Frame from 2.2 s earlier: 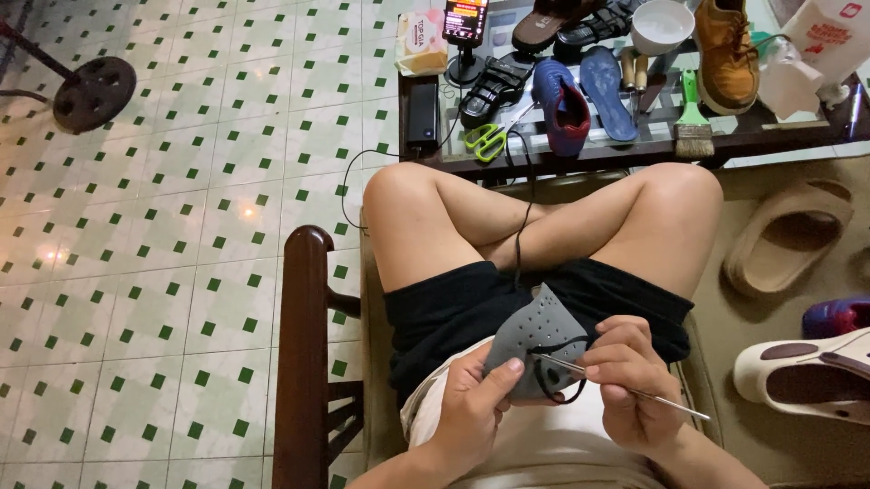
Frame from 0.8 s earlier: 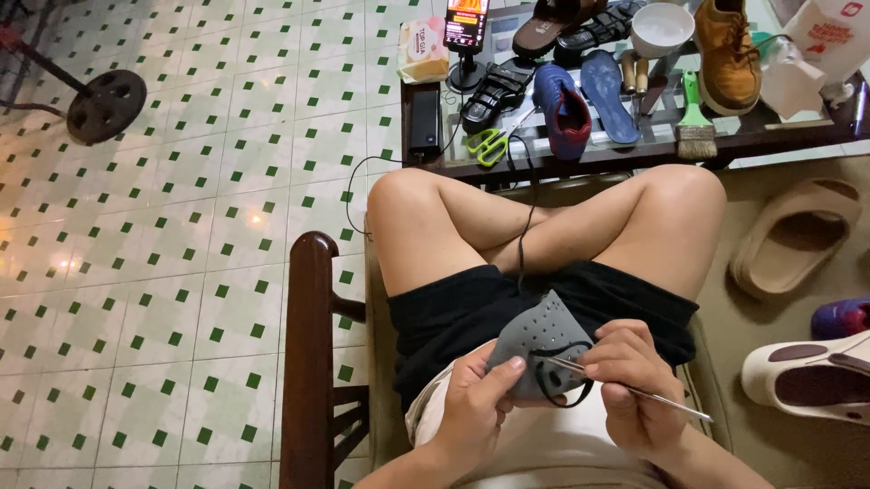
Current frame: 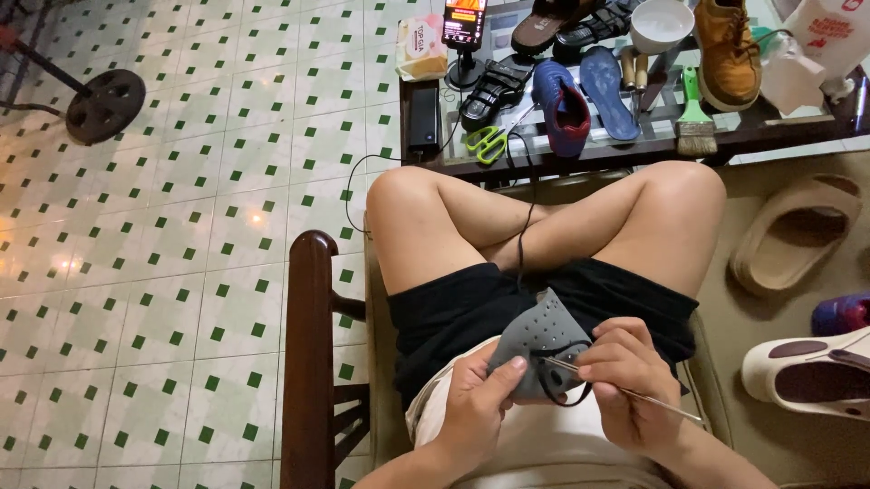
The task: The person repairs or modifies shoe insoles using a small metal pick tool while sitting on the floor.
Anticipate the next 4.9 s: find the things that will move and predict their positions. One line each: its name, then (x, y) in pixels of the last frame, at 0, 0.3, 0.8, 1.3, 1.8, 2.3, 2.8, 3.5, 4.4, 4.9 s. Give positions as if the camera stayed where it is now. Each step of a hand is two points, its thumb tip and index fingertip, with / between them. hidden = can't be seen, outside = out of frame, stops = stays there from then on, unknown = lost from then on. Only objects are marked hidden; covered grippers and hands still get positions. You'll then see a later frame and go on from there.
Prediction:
metal tweezers: (620, 387) (621, 385) (625, 389) (633, 379) (631, 387) (627, 393) (621, 423) (605, 429) (603, 434) (627, 428)
left hand: (520, 365)/(547, 350) (517, 361)/(543, 347) (518, 368)/(540, 355) (519, 371)/(538, 365) (522, 369)/(547, 352) (522, 370)/(543, 351) (520, 372)/(542, 364) stops
right hand: (591, 377)/(584, 375) (600, 381)/(589, 374) (608, 388)/(599, 373) (617, 383)/(601, 377) (610, 391)/(594, 383) (596, 386)/(589, 382) (589, 428)/(585, 404) (574, 421)/(575, 406) (567, 418)/(566, 409) (600, 430)/(593, 411)

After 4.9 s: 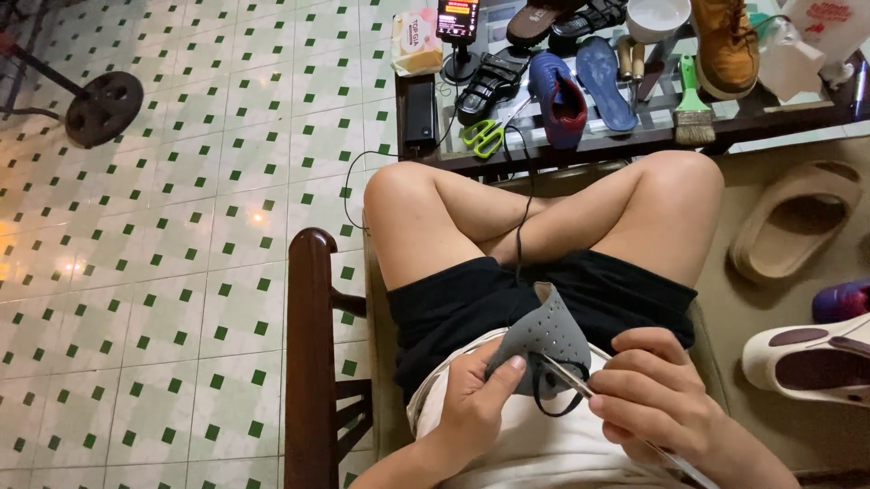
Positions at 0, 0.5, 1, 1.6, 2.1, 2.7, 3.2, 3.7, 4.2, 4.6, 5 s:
metal tweezers: (625, 421) (615, 424) (610, 424) (612, 420) (627, 418) (626, 416) (622, 416) (621, 407) (618, 402) stops
left hand: (517, 366)/(537, 360) (517, 366)/(541, 356) (522, 368)/(545, 350) (521, 368)/(543, 360) (525, 367)/(550, 351) (523, 364)/(545, 352) (527, 367)/(551, 347) stops
right hand: (598, 423)/(592, 404) (578, 416)/(579, 400) (576, 413)/(577, 402) (577, 412)/(576, 399) (595, 408)/(590, 398) (596, 409)/(589, 397) (589, 413)/(583, 396) (594, 402)/(586, 391) (590, 391)/(584, 385) stops

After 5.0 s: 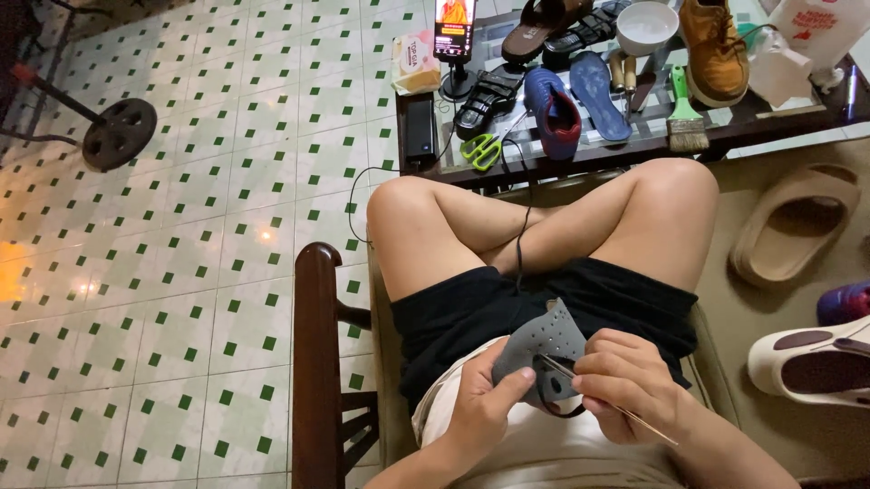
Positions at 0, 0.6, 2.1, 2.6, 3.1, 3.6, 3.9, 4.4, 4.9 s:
gray perforated shoe piece with black lace: (541, 355) (542, 355) (545, 356) (546, 356) (545, 352) (534, 331) stops
metal tweezers: (610, 401) (610, 398) (612, 401) (612, 401) (613, 397) (612, 386) (601, 396) (596, 405) (589, 412)
left hand: (526, 376)/(544, 349) (530, 376)/(546, 351) (538, 383)/(553, 350) (538, 381)/(553, 352) (533, 375)/(550, 354) (515, 357)/(533, 335) (514, 358)/(535, 345) stops
right hand: (580, 390)/(575, 384) (580, 390)/(577, 386) (573, 388)/(571, 382) (573, 389)/(572, 381) (589, 395)/(568, 376) (587, 384)/(578, 369) (579, 398)/(568, 378) (566, 396)/(565, 384) (557, 407)/(557, 392)

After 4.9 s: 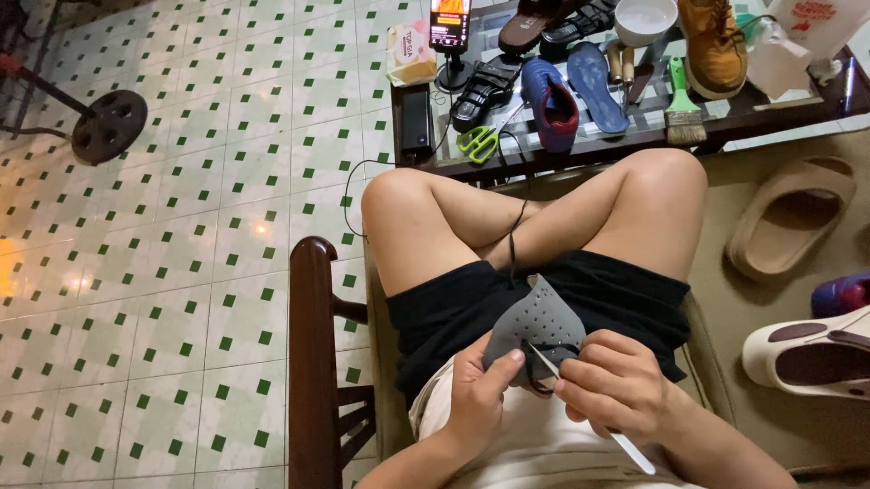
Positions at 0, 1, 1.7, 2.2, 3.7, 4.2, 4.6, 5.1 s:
gray perforated shoe piece with black lace: (536, 329) (510, 303) (529, 305) (531, 355) (523, 331) (526, 337) (516, 336) (518, 337)
metal tweezers: (590, 407) (599, 372) (615, 351) (596, 333) (637, 349) (620, 348) (580, 407) (646, 359)
left hand: (518, 357)/(537, 341) (500, 344)/(511, 302) (538, 369)/(531, 311) (501, 340)/(532, 342) (508, 354)/(530, 331) (499, 349)/(521, 346) (492, 339)/(516, 339) (481, 340)/(512, 339)
right hand: (558, 402)/(558, 387) (579, 368)/(577, 354) (602, 346)/(597, 336) (578, 340)/(567, 343) (619, 350)/(604, 335) (600, 331)/(577, 328) (542, 376)/(524, 339) (626, 362)/(586, 324)

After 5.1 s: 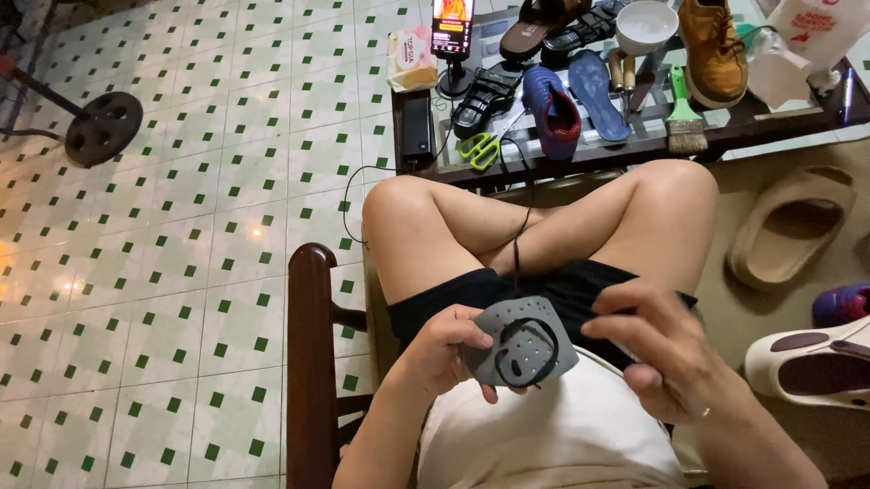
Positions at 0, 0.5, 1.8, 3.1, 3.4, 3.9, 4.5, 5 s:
gray perforated shoe piece with black lace: (519, 342) (507, 340) (512, 346) (531, 372) (531, 380) (537, 382) (534, 370) (536, 378)
metal tweezers: (650, 367) (654, 432) (632, 381) (616, 334) (617, 329) (601, 312) (583, 310) (573, 321)
left hand: (481, 344)/(513, 344) (475, 342)/(508, 340) (482, 349)/(514, 346) (521, 373)/(530, 373) (515, 377)/(527, 376) (516, 376)/(530, 379) (522, 367)/(537, 361) (519, 371)/(535, 365)
right hand: (631, 370)/(589, 330) (617, 440)/(587, 406) (589, 385)/(572, 378) (601, 324)/(576, 348) (605, 321)/(579, 342) (602, 296)/(584, 319) (582, 288)/(570, 313) (572, 298)/(562, 321)

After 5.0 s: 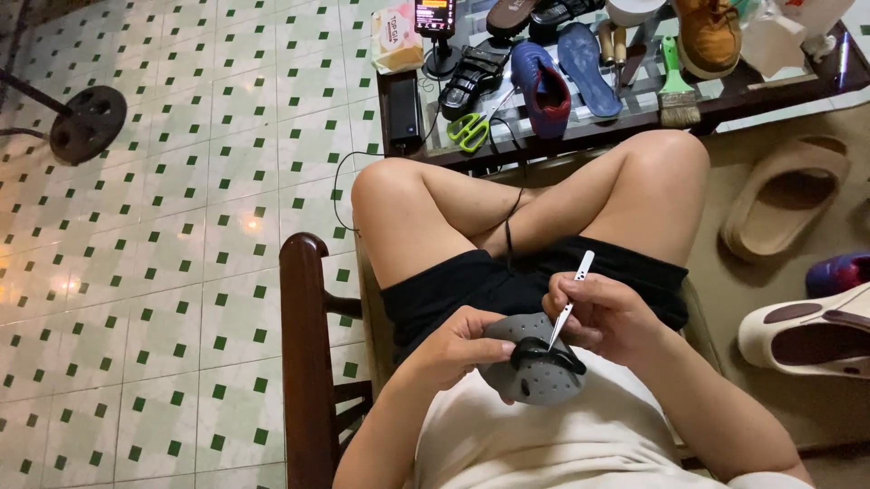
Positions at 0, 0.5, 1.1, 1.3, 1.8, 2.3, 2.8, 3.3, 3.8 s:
gray perforated shoe piece with black lace: (534, 360) (542, 371) (543, 377) (546, 377) (541, 365) (544, 366) (547, 377) (543, 377) (536, 364)
metal tweezers: (571, 302) (605, 319) (599, 314) (602, 316) (612, 379) (634, 374) (627, 355) (621, 342) (614, 425)
left hand: (517, 354)/(533, 347) (527, 368)/(541, 371) (538, 375)/(539, 366) (543, 374)/(541, 369) (525, 349)/(534, 353) (526, 349)/(532, 358) (520, 365)/(527, 374) (533, 362)/(526, 375) (515, 339)/(524, 352)
right hand: (569, 278)/(559, 302) (603, 298)/(584, 324) (599, 295)/(580, 320) (598, 299)/(581, 322) (634, 404)/(604, 389) (627, 382)/(610, 385) (605, 355)/(591, 362) (620, 339)/(585, 350) (611, 441)/(590, 424)

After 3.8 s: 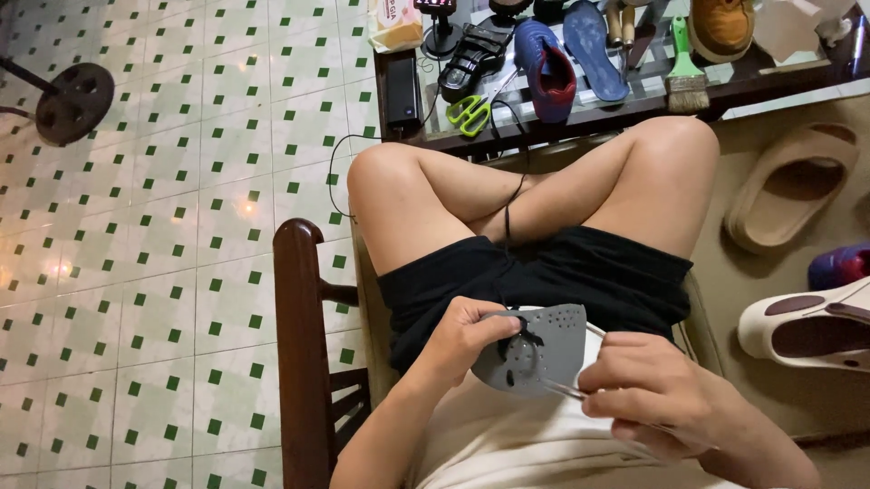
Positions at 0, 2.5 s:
gray perforated shoe piece with black lace: (533, 349) (530, 331)
right hand: (608, 427)/(587, 410) (674, 486)/outside

